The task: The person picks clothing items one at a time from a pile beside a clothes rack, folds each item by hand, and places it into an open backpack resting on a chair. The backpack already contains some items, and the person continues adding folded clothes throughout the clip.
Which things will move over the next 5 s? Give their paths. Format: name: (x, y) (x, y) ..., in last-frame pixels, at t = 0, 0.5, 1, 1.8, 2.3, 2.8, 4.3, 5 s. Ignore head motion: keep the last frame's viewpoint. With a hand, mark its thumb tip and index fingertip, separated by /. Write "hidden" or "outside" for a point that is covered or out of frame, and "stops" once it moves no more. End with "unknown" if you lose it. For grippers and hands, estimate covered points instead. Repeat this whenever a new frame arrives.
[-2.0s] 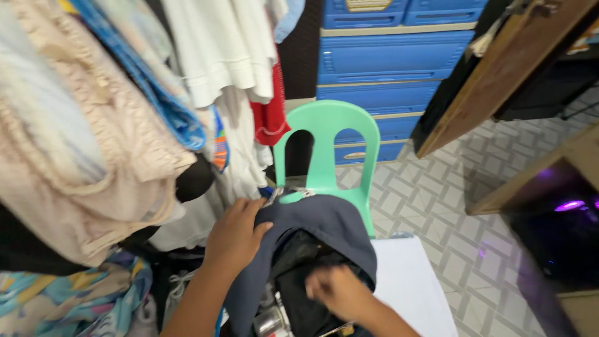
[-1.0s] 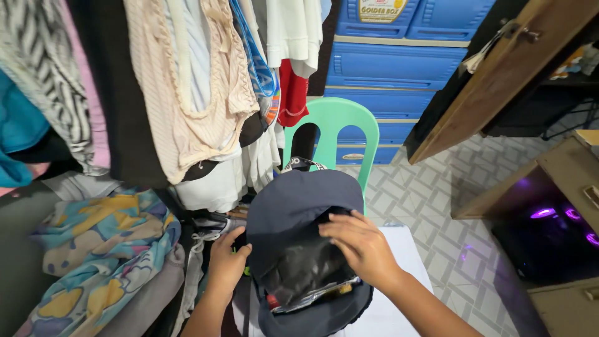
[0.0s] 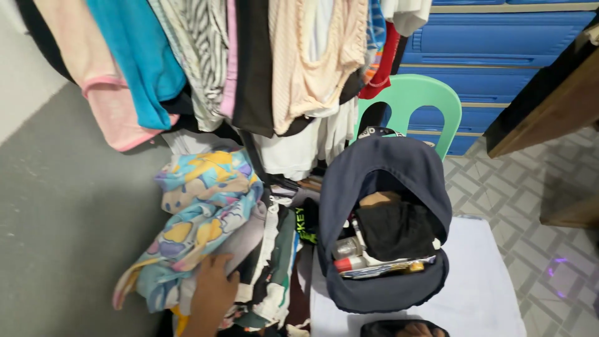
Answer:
lavender shorts with maroon waistband and yellow stripe: (229, 255) (222, 211) (249, 234) (288, 250) (318, 227) (351, 253) (312, 277) (373, 266)
blue multicolored patterned garment: (195, 220) (174, 219) (185, 223) stops
left hand: (238, 274)/(229, 255) (218, 225)/(204, 206) (232, 212)/(228, 196) (247, 232)/(273, 229) (267, 234)/(233, 173) (418, 242)/(405, 204) (276, 256)/(314, 235) (442, 307)/(389, 158)
right hand: outside (373, 314)/(372, 305) (286, 231)/(283, 217) (275, 248)/(283, 206) (375, 230)/(369, 224) (506, 252)/(522, 238) (367, 287)/(358, 270) (409, 244)/(408, 225)

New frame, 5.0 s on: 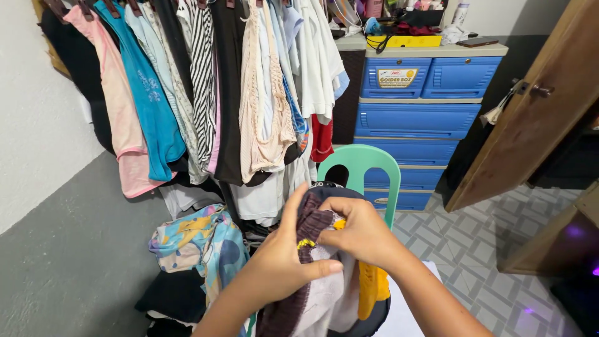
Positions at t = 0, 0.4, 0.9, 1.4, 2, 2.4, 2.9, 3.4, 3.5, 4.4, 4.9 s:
lavender shorts with maroon waistband and yellow stripe: (323, 276) (292, 291) (265, 297) (287, 275) (335, 280) (332, 283) (327, 294) (350, 287) (342, 294) (317, 280) (335, 293)
left hand: (325, 259)/(302, 186) (300, 264)/(326, 263) (286, 289)/(322, 259) (257, 205)/(267, 179) (308, 271)/(314, 252) (299, 249)/(304, 240) (277, 241)/(267, 227) (324, 289)/(336, 294) (325, 297)/(336, 295) (291, 278)/(272, 255) (350, 274)/(343, 236)
right hand: (322, 237)/(321, 226) (355, 234)/(354, 226) (315, 311)/(305, 252) (325, 283)/(307, 257) (371, 273)/(362, 266) (365, 285)/(364, 245) (345, 274)/(355, 276) (330, 329)/(325, 322) outside/(330, 325) (343, 271)/(352, 242) (351, 267)/(341, 217)

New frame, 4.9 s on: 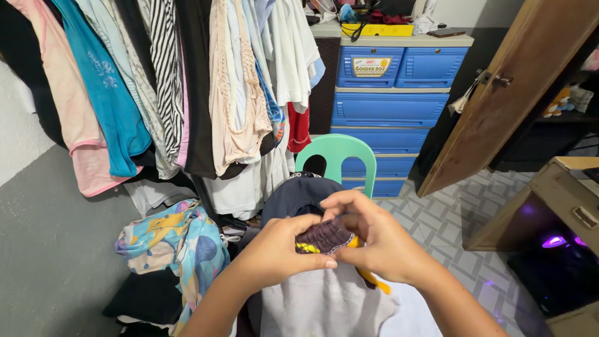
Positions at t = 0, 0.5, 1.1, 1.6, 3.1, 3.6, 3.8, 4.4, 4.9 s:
lavender shorts with maroon waistband and yellow stripe: (323, 286) (291, 269) (300, 266) (316, 248) (302, 244) (300, 275) (303, 305) (317, 238) (302, 256)
left hand: (338, 266)/(329, 227) (340, 224)/(321, 205) (296, 221)/(281, 178) (221, 210)/(269, 206) (288, 242)/(294, 214) (273, 262)/(286, 250) (276, 281)/(284, 273) (281, 270)/(286, 249) (263, 232)/(254, 216)
right hand: (339, 258)/(327, 207) (322, 280)/(324, 239) (341, 254)/(330, 235) (381, 205)/(353, 216) (321, 274)/(309, 209) (319, 287)/(313, 259) (320, 322)/(313, 310) (326, 249)/(322, 249) (308, 259)/(322, 231)

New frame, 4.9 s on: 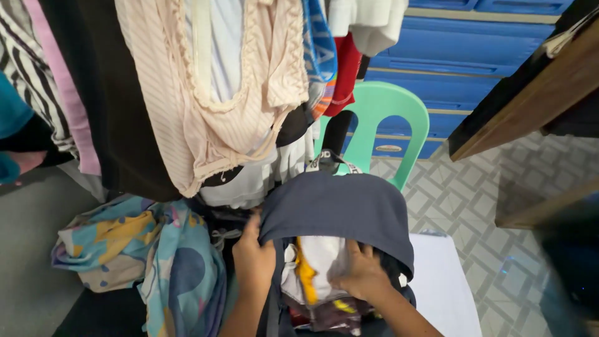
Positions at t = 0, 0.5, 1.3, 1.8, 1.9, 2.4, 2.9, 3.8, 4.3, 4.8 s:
lavender shorts with maroon waistband and yellow stripe: (323, 276) (323, 283) (311, 281) (320, 290) stops
dark shorts with white drawstring: (103, 316) (103, 316) (103, 316) (103, 316) (103, 316) (177, 297) (161, 270) outside outside outside
blue multicolored patterned garment: (150, 257) (150, 257) (150, 257) (84, 263) (32, 255) (106, 266) (43, 282) hidden hidden hidden
navy backpack: (337, 253) (353, 258) (352, 249) stops
left hand: (268, 237)/(256, 212) (295, 244)/(294, 225) (283, 276)/(254, 240) outside outside (186, 289)/(173, 280) (132, 262)/(128, 260) (83, 333)/(139, 264) outside outside
right hand: (330, 279)/(351, 236) (293, 311)/(289, 280) (300, 329)/(299, 266) (338, 327)/(334, 308) (328, 327)/(323, 309) (289, 322)/(285, 306) outside/(316, 322) (266, 310)/(256, 269) outside unknown

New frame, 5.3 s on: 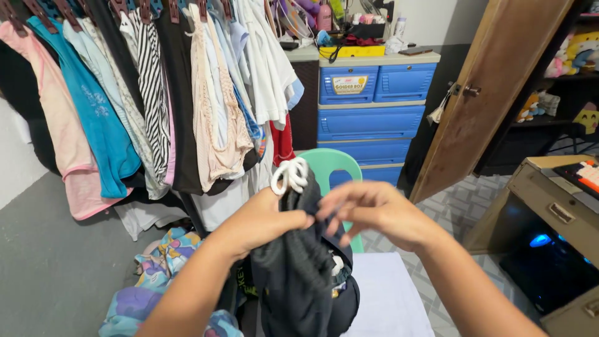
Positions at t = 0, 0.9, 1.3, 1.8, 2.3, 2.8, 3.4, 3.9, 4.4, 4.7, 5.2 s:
dark shorts with white drawstring: (295, 262) (319, 257) (295, 251) (289, 228) (302, 213) (299, 232) (317, 236) (296, 254) (307, 244) (303, 281) (284, 290)
left hand: (312, 220)/(318, 196) (247, 242)/(257, 236) (218, 234)/(199, 207) (158, 199)/(150, 170) (292, 205)/(259, 163) (253, 187)/(252, 158) (315, 204)/(306, 196) (297, 217)/(297, 203) (281, 199)/(298, 209) (319, 250)/(317, 234) (273, 234)/(272, 246)
right hand: (340, 215)/(323, 204) (353, 217)/(340, 208) (364, 193)/(353, 204) (397, 158)/(382, 149) (343, 201)/(334, 161) (321, 225)/(311, 195) (319, 231)/(324, 216) (338, 227)/(336, 217) (298, 262)/(292, 231) (311, 275)/(318, 228) (322, 300)/(310, 286)

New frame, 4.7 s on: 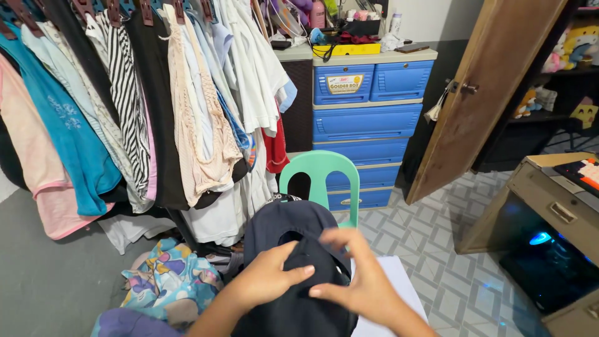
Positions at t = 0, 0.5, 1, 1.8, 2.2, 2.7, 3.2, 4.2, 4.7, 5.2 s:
dark shorts with white drawstring: (299, 295) (280, 297) (302, 288) (311, 260) (313, 247) (324, 266) (318, 266) (314, 259) stops
blue multicolored patterned garment: (161, 290) (161, 290) (161, 290) (161, 290) (161, 290) (161, 290) (161, 290) (158, 302) (113, 308) (101, 292)
navy backpack: (295, 248) (295, 248) (295, 248) (295, 248) (296, 248) (304, 264) (297, 256) (298, 260) stops
left hand: (315, 267)/(314, 247) (267, 243)/(267, 255) (285, 297)/(299, 306) (304, 266)/(275, 260) (328, 284)/(326, 247) (346, 290)/(341, 263) (331, 293)/(316, 257) (229, 307)/(219, 287) (71, 298)/(62, 298) (64, 287)/(53, 270)
right hand: (307, 296)/(315, 243) (319, 317)/(307, 300) (316, 287)/(315, 285) (324, 257)/(333, 239) (335, 248)/(350, 234) (351, 261)/(360, 266) (342, 274)/(343, 259) outside (304, 331)/(302, 325) (211, 303)/(216, 288)

